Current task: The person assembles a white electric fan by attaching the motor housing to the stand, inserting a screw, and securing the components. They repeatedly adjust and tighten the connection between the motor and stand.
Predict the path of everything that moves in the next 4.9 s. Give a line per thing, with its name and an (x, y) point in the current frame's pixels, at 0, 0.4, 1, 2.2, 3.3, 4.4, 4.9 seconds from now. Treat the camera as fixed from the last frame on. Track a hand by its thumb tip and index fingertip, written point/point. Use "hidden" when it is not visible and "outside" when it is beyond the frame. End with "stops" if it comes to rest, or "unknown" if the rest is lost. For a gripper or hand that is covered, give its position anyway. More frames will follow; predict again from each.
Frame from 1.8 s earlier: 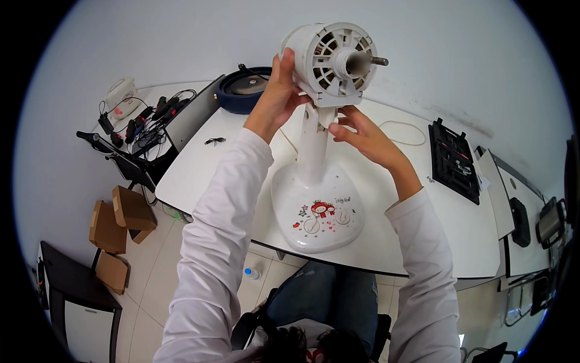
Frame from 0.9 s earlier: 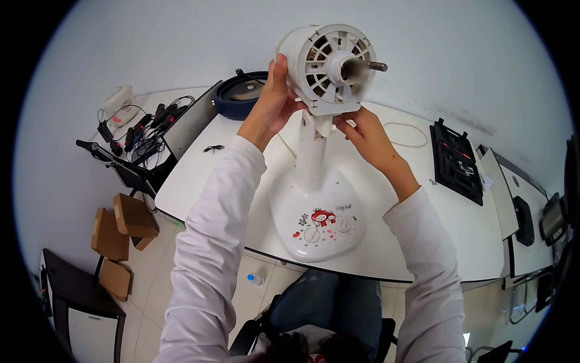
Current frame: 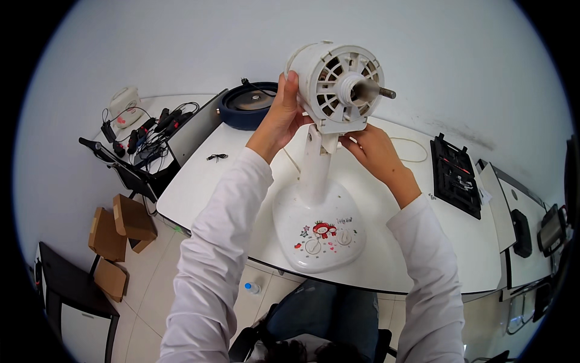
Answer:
small white tightening knob: (353, 139) (350, 142) (347, 143) (341, 146) (342, 147) (347, 144) (350, 145)
right hand: (342, 141)/(343, 136) (347, 133)/(348, 137) (344, 131)/(346, 142) (340, 132)/(341, 146) (343, 126)/(343, 145) (345, 138)/(348, 139) (349, 143)/(352, 141)

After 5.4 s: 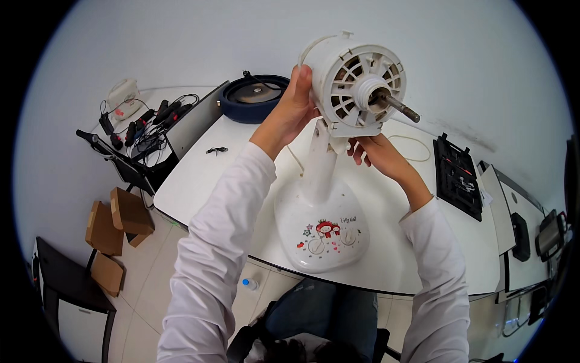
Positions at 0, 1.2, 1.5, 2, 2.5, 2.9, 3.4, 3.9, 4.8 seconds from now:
small white tightening knob: (351, 144) (360, 142) (361, 141) (362, 140) (353, 142) (357, 143) (352, 144) (347, 146) (360, 140)
right hand: (353, 128)/(350, 148) (355, 138)/(354, 134) (350, 131)/(345, 134) (353, 142)/(357, 134) (350, 128)/(348, 129) (350, 142)/(354, 131) (350, 135)/(347, 131) (345, 125)/(349, 144) (349, 143)/(352, 135)

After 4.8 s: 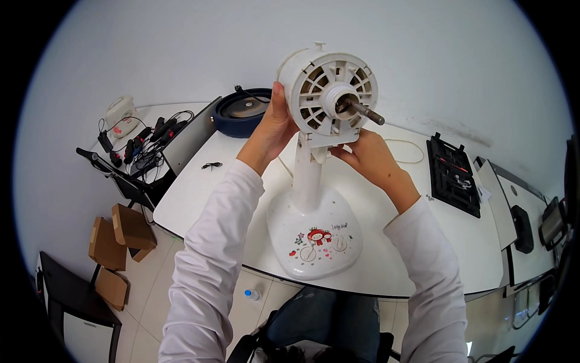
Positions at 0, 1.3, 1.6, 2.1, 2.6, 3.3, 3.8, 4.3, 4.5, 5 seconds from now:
left hand: (276, 80)/(311, 84) (277, 81)/(313, 83) (275, 81)/(313, 84) (276, 81)/(311, 82) (276, 81)/(311, 83) (276, 82)/(311, 83) (276, 82)/(311, 84) (275, 90)/(304, 84) (288, 123)/(286, 96) (330, 160)/(311, 126)
right hand: (334, 151)/(336, 143) (331, 136)/(332, 152) (330, 135)/(332, 154) (335, 156)/(340, 144) (336, 152)/(334, 147) stops

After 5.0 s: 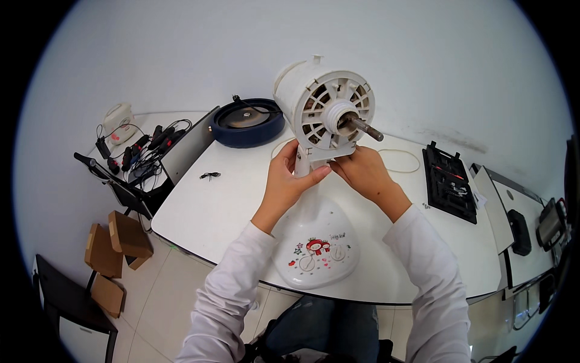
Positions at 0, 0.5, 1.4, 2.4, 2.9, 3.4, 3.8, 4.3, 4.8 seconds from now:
left hand: (328, 172)/(309, 138) (329, 172)/(304, 143) (331, 173)/(301, 141) (330, 172)/(300, 146) (329, 172)/(299, 147) (330, 172)/(301, 146) (331, 171)/(303, 145) (332, 172)/(304, 144) (334, 171)/(308, 143)
right hand: (334, 163)/(329, 156) (324, 163)/(329, 152) (329, 161)/(329, 149) (328, 152)/(322, 147) (330, 153)/(326, 151) (330, 151)/(325, 155) (335, 156)/(329, 160) (340, 156)/(338, 140) (352, 154)/(350, 141)

